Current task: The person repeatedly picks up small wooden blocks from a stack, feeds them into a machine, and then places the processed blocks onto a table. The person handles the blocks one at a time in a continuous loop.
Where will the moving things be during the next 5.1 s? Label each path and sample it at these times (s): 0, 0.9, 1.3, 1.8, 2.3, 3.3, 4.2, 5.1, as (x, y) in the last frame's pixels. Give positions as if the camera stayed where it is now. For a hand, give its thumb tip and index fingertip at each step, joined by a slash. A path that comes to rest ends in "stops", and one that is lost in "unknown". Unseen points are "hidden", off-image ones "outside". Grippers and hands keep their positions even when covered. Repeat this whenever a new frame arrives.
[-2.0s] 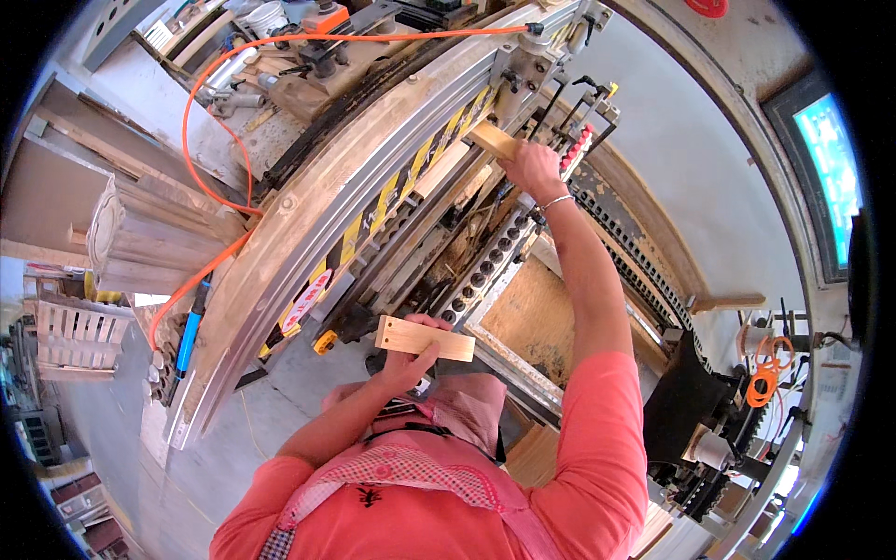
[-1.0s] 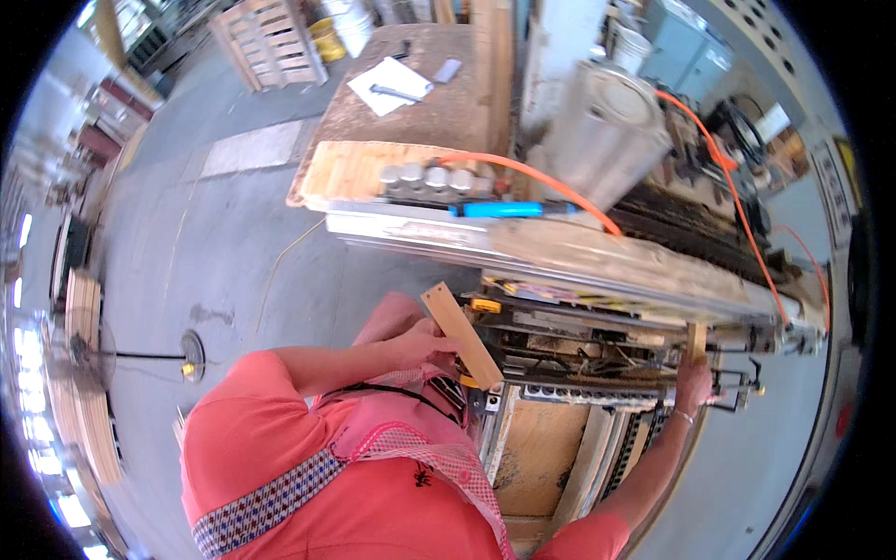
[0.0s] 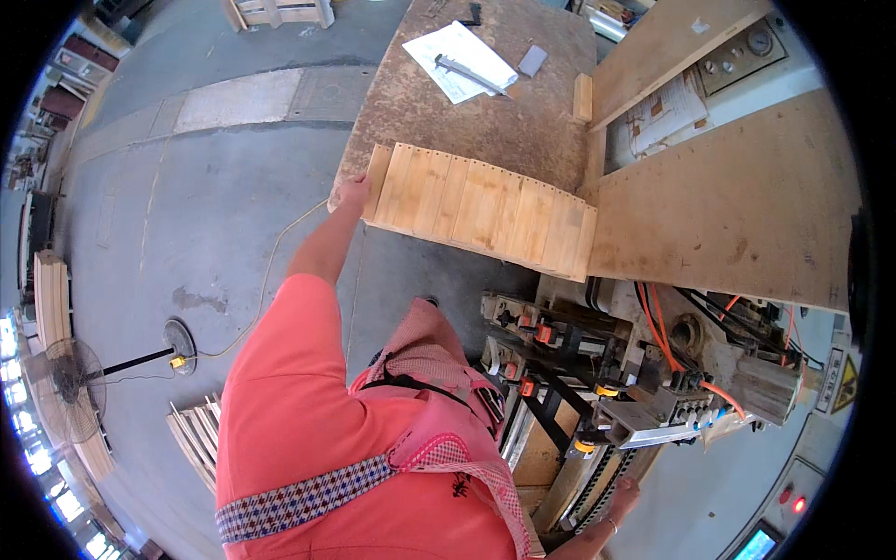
small wooden block: (714, 418) (715, 424) (715, 424) (713, 403) (710, 397) (709, 391) (705, 386) (709, 402)
left hand: (371, 178)/(366, 177) (334, 190)/(332, 187) (504, 354)/(511, 350) (599, 434)/(615, 422) (598, 435)/(614, 421) (591, 438)/(613, 419) (591, 441)/(615, 419) (598, 413)/(619, 404)
right hand: (620, 480)/(625, 482) (618, 488)/(619, 491) (691, 438)/(696, 440) (695, 401)/(701, 403) (691, 401)/(695, 404) (695, 397)/(699, 400) (694, 395)/(699, 397) (647, 466)/(653, 472)

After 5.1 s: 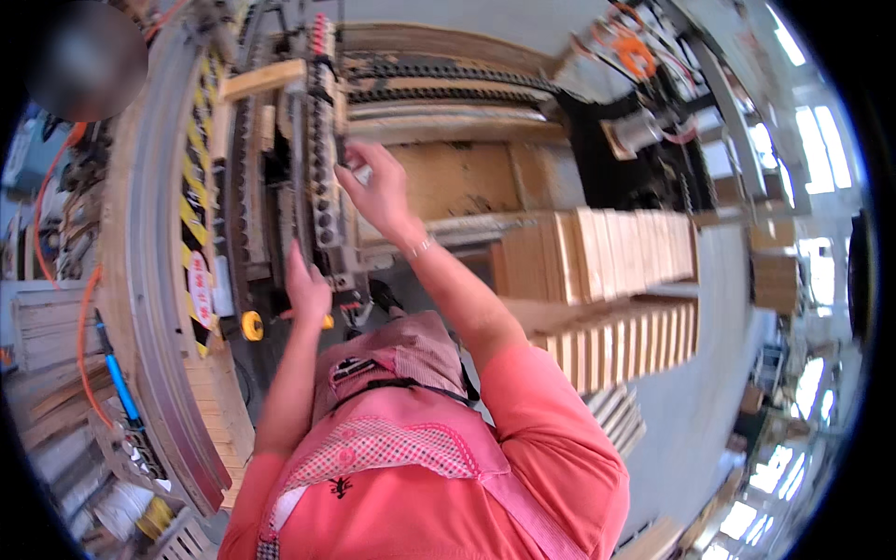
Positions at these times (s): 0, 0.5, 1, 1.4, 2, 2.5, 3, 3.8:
small wooden block: (263, 80) (263, 80) (263, 80) (263, 80) (263, 80) (263, 80) (253, 81) (297, 231)
small wooden block: hidden (535, 367) (546, 360) (544, 361) (451, 221) (272, 84) (258, 94) (271, 92)
left hand: (312, 266)/(293, 241) (303, 255)/(289, 226) (299, 255)/(284, 226) (302, 254)/(290, 225) (318, 261)/(299, 234) (316, 273)/(299, 253) (321, 272)/(303, 254) (310, 224)/(303, 217)
right hand: (342, 171)/(351, 149) (516, 382)/(526, 375) (540, 377)/(552, 372) (537, 379)/(553, 374) (464, 248)/(474, 222) (299, 79)/(296, 70) (284, 86)/(286, 75) (304, 97)/(305, 81)

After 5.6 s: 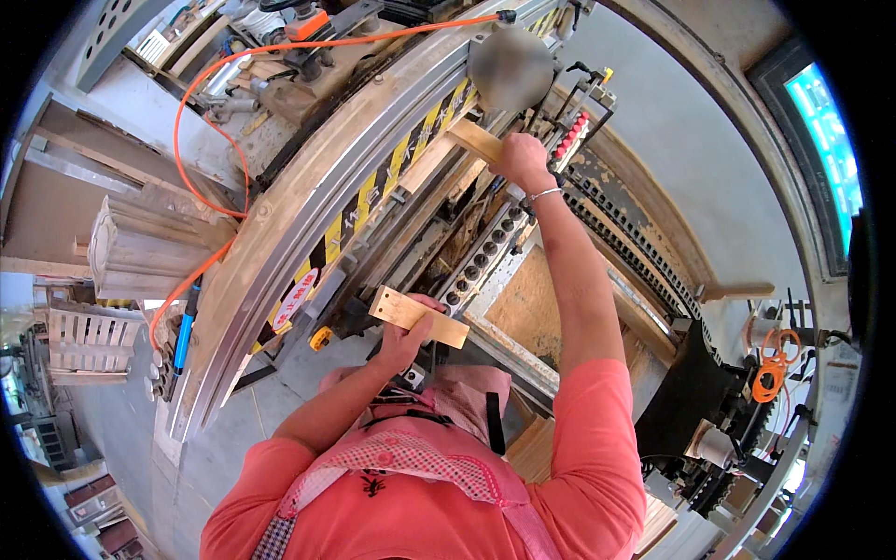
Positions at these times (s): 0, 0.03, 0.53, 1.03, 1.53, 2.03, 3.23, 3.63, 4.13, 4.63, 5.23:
left hand: (430, 317)/(432, 306) (430, 317)/(432, 306) (429, 317)/(430, 305) (430, 317)/(432, 308) (430, 318)/(431, 308) (430, 319)/(432, 308) (428, 317)/(430, 306) (448, 320)/(448, 312) (444, 320)/(446, 312) (438, 320)/(439, 311) (435, 319)/(437, 309)

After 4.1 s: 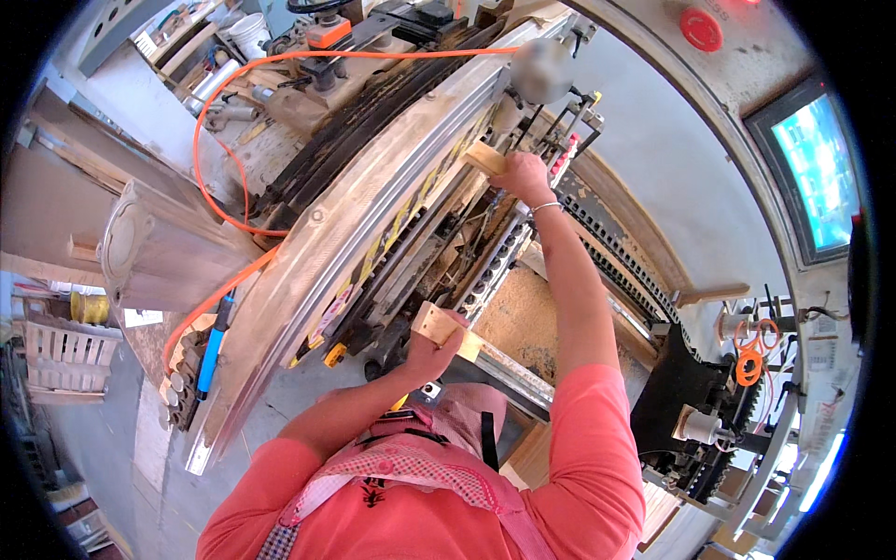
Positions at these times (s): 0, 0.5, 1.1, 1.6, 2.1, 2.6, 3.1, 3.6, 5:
small wooden block: (447, 332) (454, 332) (454, 331) (456, 333) (457, 331) (458, 328) (448, 332) (337, 438) (186, 412)
left hand: (460, 332)/(461, 324) (453, 332)/(455, 323) (451, 331)/(452, 322) (450, 332)/(453, 322) (449, 333)/(452, 322) (448, 334)/(450, 324) (452, 333)/(452, 321) (366, 408)/(360, 390) (196, 397)/(203, 394)
right hand: (494, 180)/(511, 171) (490, 181)/(506, 172) (488, 181)/(505, 172) (491, 180)/(505, 171) (497, 175)/(513, 166) (493, 174)/(511, 165) (496, 171)/(513, 163) (495, 162)/(517, 154) (509, 449)/(520, 446)

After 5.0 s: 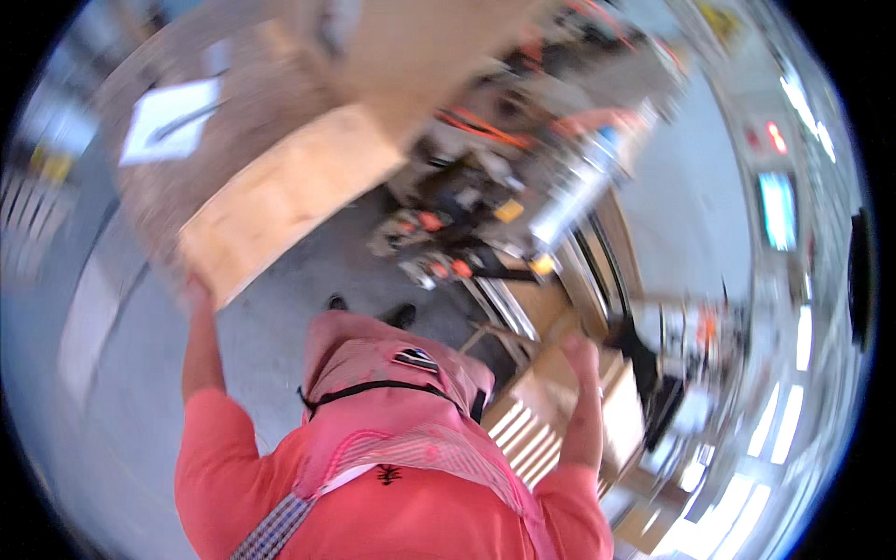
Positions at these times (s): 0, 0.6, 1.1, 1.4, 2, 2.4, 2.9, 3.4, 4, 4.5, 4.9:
small wooden block: (200, 273) (203, 296) (203, 296) (203, 296) hidden hidden hidden hidden hidden hidden hidden
small wooden block: hidden (620, 141) (620, 141) (620, 141) (620, 141) (620, 141) (605, 127) (593, 208) (578, 225) stops
small wooden block: hidden (529, 440) (526, 441) (524, 438) (589, 385) (629, 181) (596, 131) (599, 209) (599, 134) stops
left hand: (193, 266)/(199, 266) (211, 316)/(218, 317) (334, 278)/(329, 276) (370, 276)/(363, 272) (559, 255)/(565, 255) (565, 257)/(567, 257) (563, 257)/(568, 251) (583, 233)/(579, 210) (573, 234)/(573, 221) stops
right hand: (564, 346)/(570, 345) (544, 432)/(545, 434) (514, 445)/(521, 449) (512, 444)/(519, 449) (572, 393)/(592, 392) (625, 200)/(636, 194) (602, 150)/(607, 145) (606, 230)/(606, 216) (599, 155)/(609, 150) (602, 150)/(612, 148) (600, 147)/(610, 148)

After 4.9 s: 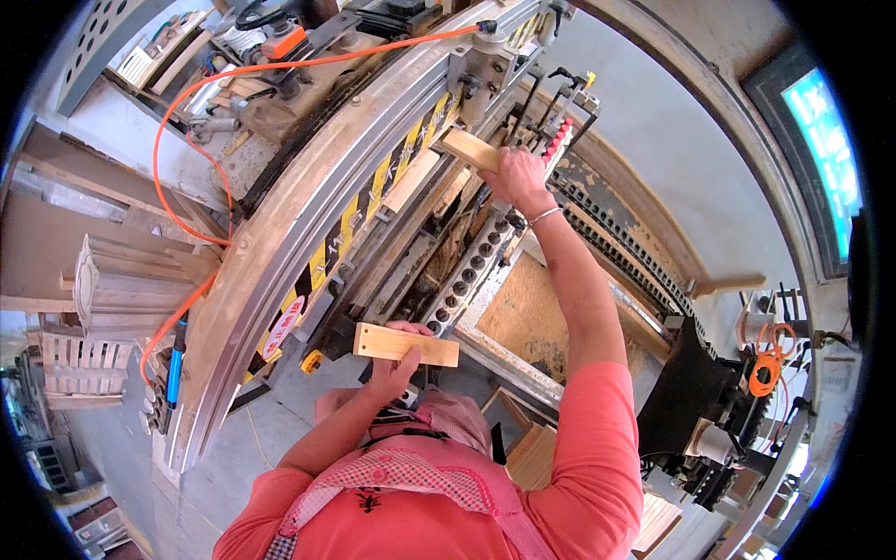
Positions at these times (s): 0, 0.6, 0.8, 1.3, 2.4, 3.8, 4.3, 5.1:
small wooden block: (406, 346) (405, 346) (405, 345) (399, 344) (356, 391) (418, 359) stops
left hand: (419, 351)/(414, 333) (420, 351)/(415, 331) (420, 350)/(415, 331) (413, 347)/(413, 327) (369, 395)/(373, 384) (426, 364)/(433, 359) stops
right hand: (484, 174)/(505, 164) (473, 165)/(493, 157) (469, 165)/(494, 156) (472, 163)/(492, 153) (482, 161)/(504, 146) (474, 167)/(490, 153) (474, 167)/(490, 151) (474, 172)/(485, 162)

